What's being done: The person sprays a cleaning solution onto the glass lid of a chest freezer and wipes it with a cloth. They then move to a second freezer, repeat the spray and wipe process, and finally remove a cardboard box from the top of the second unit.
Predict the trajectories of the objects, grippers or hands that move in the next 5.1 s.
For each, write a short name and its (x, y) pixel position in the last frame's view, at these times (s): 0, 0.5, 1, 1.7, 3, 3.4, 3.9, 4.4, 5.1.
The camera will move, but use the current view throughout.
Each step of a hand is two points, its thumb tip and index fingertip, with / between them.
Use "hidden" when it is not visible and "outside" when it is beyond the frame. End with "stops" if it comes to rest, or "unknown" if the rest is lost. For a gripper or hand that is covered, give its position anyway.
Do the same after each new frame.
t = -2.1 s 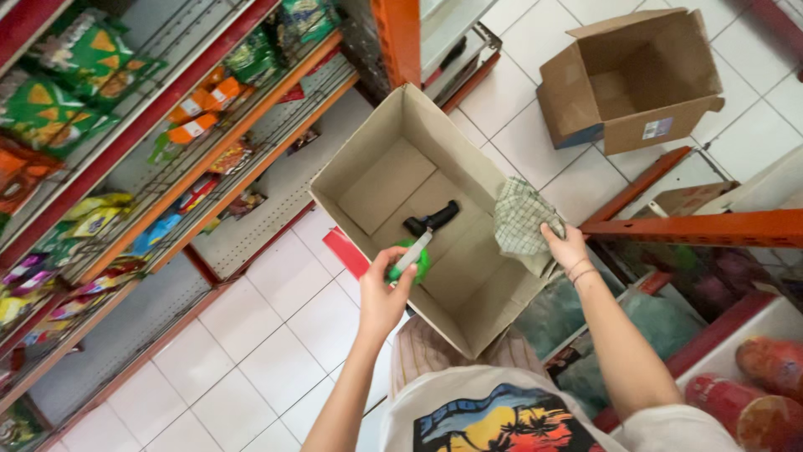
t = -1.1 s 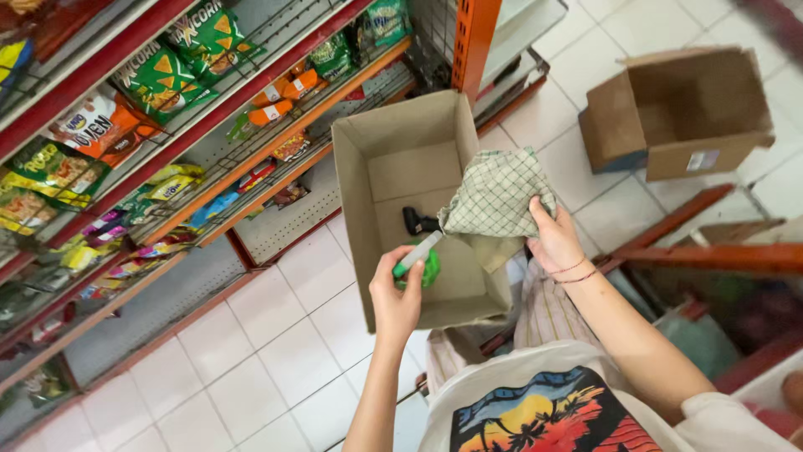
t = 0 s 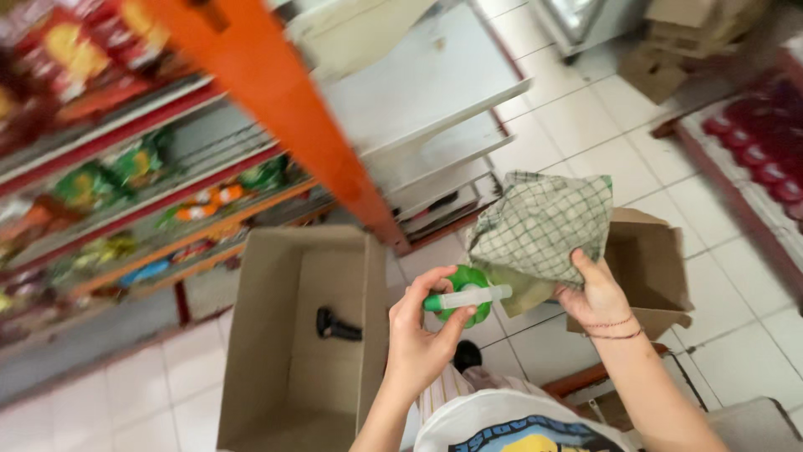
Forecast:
green spray bottle: (463, 296) (634, 159) outside outside outside outside outside outside outside
checkered cloth: (547, 226) (686, 136) (746, 2) outside outside outside outside outside outside
olive-brown folded cloth: (521, 289) (643, 186) (692, 42) hidden outside outside outside outside outside
left hand: (471, 309)/(454, 270) (641, 165)/(659, 100) outside outside outside outside outside outside outside
right hand: (576, 249)/(563, 227) (701, 166)/(701, 145) (762, 22)/(752, 13) outside outside outside outside outside outside

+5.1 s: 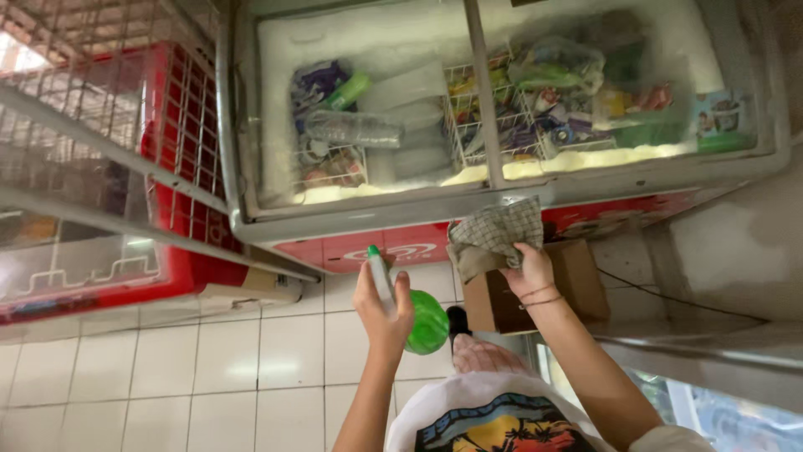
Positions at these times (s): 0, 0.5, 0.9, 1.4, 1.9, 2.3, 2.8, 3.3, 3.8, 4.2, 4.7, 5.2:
green spray bottle: (420, 316) (457, 220) (457, 222) (374, 224) (307, 249) (380, 240) (405, 243) (382, 254) (444, 245) (466, 249) (492, 228) (512, 218)
checkered cloth: (499, 229) (572, 143) (576, 149) (576, 149) (576, 149) (576, 149) (576, 149) (576, 149) (580, 139) (581, 138) (564, 136) (589, 191)
olive-brown folded cloth: (474, 261) (519, 142) (525, 137) (525, 137) (525, 137) (525, 137) (525, 137) (525, 137) (525, 137) (525, 137) (521, 138) (589, 149)
left hand: (398, 273)/(387, 256) (447, 190)/(438, 171) (458, 169)/(448, 166) (367, 176)/(361, 177) (298, 197)/(294, 199) (392, 186)/(388, 188) (408, 187)/(394, 184) (361, 207)/(356, 207) (444, 202)/(437, 198) (472, 207)/(465, 202) (509, 190)/(504, 182) (538, 173)/(525, 173)
right hand: (516, 242)/(511, 225) (538, 190)/(536, 191) (460, 260)/(463, 196) (371, 255)/(382, 208) (309, 281)/(315, 233) (372, 265)/(389, 225) (398, 269)/(410, 229) (392, 289)/(384, 241) (520, 166)/(577, 141) (548, 166)/(590, 139) (531, 151)/(562, 123) (586, 178)/(605, 168)

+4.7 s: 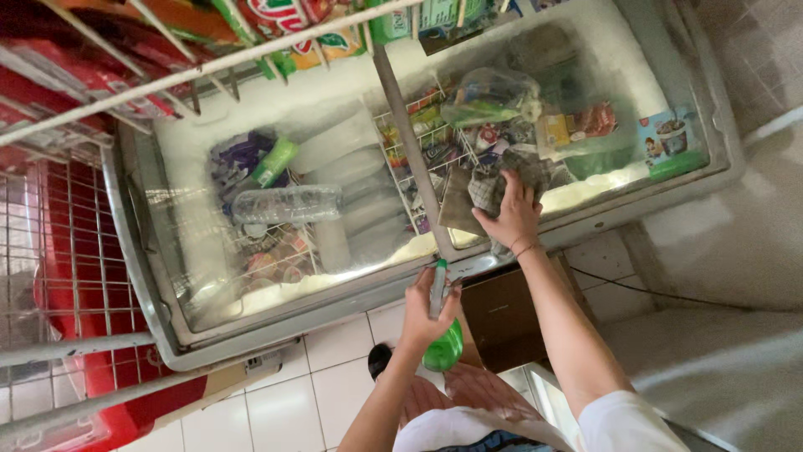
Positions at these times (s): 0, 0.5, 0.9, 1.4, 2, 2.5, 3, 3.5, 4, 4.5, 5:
green spray bottle: (442, 339) (470, 311) (533, 285) (572, 282) (480, 340) (325, 414) outside outside outside (14, 439) (52, 391)
checkered cloth: (508, 186) (544, 256) (598, 307) (612, 326) (559, 297) (401, 303) (268, 388) outside (141, 451) (123, 444) outside
olive-brown folded cloth: (462, 201) (534, 220) (616, 261) (645, 284) (569, 252) (365, 272) (216, 369) outside outside (60, 439) outside
left hand: (453, 290)/(446, 279) (482, 259)/(469, 257) (549, 236)/(536, 234) (596, 232)/(578, 232) (506, 277)/(499, 269) (331, 352)/(320, 360) outside outside outside outside (112, 409)/(137, 393)
right hand: (476, 212)/(503, 175) (537, 247)/(555, 233) (598, 294)/(615, 293) (614, 311)/(638, 313) (552, 284)/(568, 281) (383, 305)/(392, 290) (248, 393)/(254, 374) outside/(162, 450) outside/(117, 445) outside/(101, 438) outside

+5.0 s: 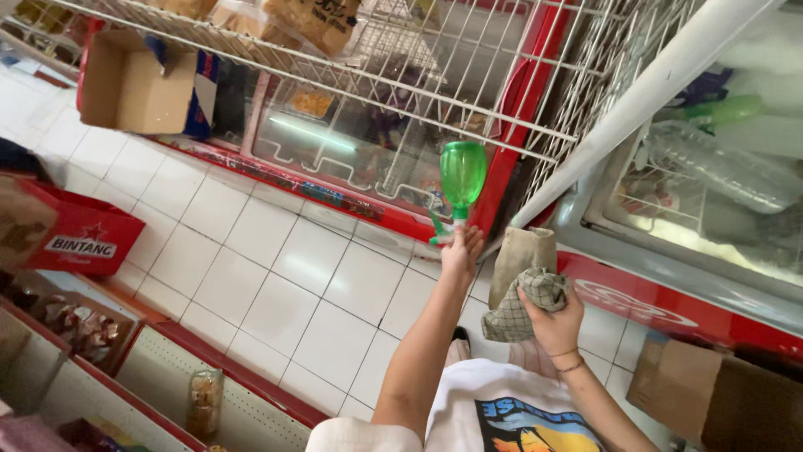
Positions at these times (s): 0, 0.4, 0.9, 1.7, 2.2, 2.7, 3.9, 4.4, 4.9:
checkered cloth: (527, 301) (523, 308) (518, 297) (517, 309) (517, 310) (518, 307) outside outside outside
olive-brown folded cloth: (523, 254) (517, 261) (515, 249) (515, 262) (518, 264) (517, 260) (749, 309) outside outside
left hand: (457, 223)/(471, 224) (453, 220)/(468, 235) (443, 231)/(455, 244) (443, 232)/(442, 242) (450, 234)/(448, 243) (461, 240)/(460, 249) (732, 284)/(741, 284) outside outside
right hand: (521, 292)/(536, 280) (514, 297)/(529, 286) (510, 286)/(524, 275) (509, 297)/(521, 288) (511, 297)/(524, 287) (513, 295)/(523, 286) outside outside outside

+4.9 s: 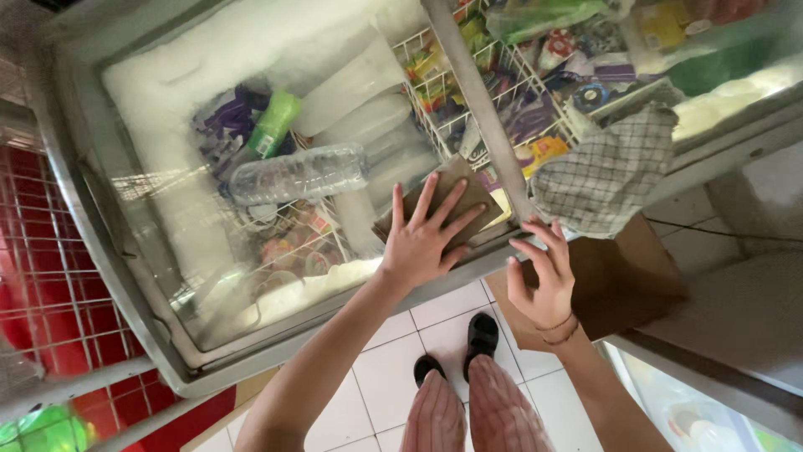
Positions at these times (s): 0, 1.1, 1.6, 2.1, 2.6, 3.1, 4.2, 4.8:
olive-brown folded cloth: (442, 203) (462, 166) (448, 157) (256, 200) (247, 205) (325, 236) (176, 218) (304, 184)
left hand: (470, 254)/(483, 206) (460, 207)/(477, 170) (451, 194)/(459, 156) (281, 206)/(250, 182) (266, 223)/(248, 195) (350, 261)/(342, 230) (193, 227)/(162, 199) (305, 199)/(314, 175)
right hand: (515, 256)/(515, 241) (497, 214)/(520, 169) (495, 216)/(517, 172) (429, 252)/(440, 205) (338, 266)/(340, 223) (317, 268)/(319, 226) (308, 180)/(301, 144) (339, 139)/(346, 95)

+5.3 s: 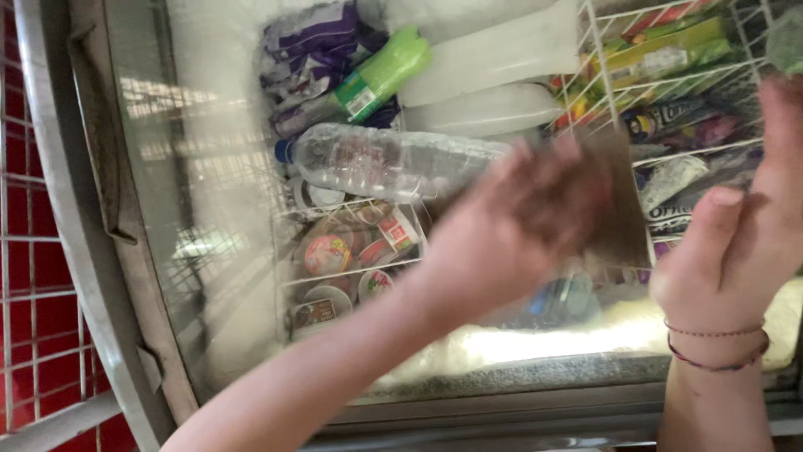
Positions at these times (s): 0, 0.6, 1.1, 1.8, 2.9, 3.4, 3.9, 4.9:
olive-brown folded cloth: (577, 201) (638, 113) (598, 110) (536, 399) (306, 419) (188, 431) (532, 417) outside
left hand: (560, 240)/(595, 208) (624, 164)/(663, 106) (636, 128)/(679, 73) (554, 449)/(587, 406) (338, 426)/(316, 403) (230, 446)/(174, 430) outside/(581, 425) outside
right hand: (723, 188)/(763, 97) outside outside outside outside outside (758, 413)/outside outside

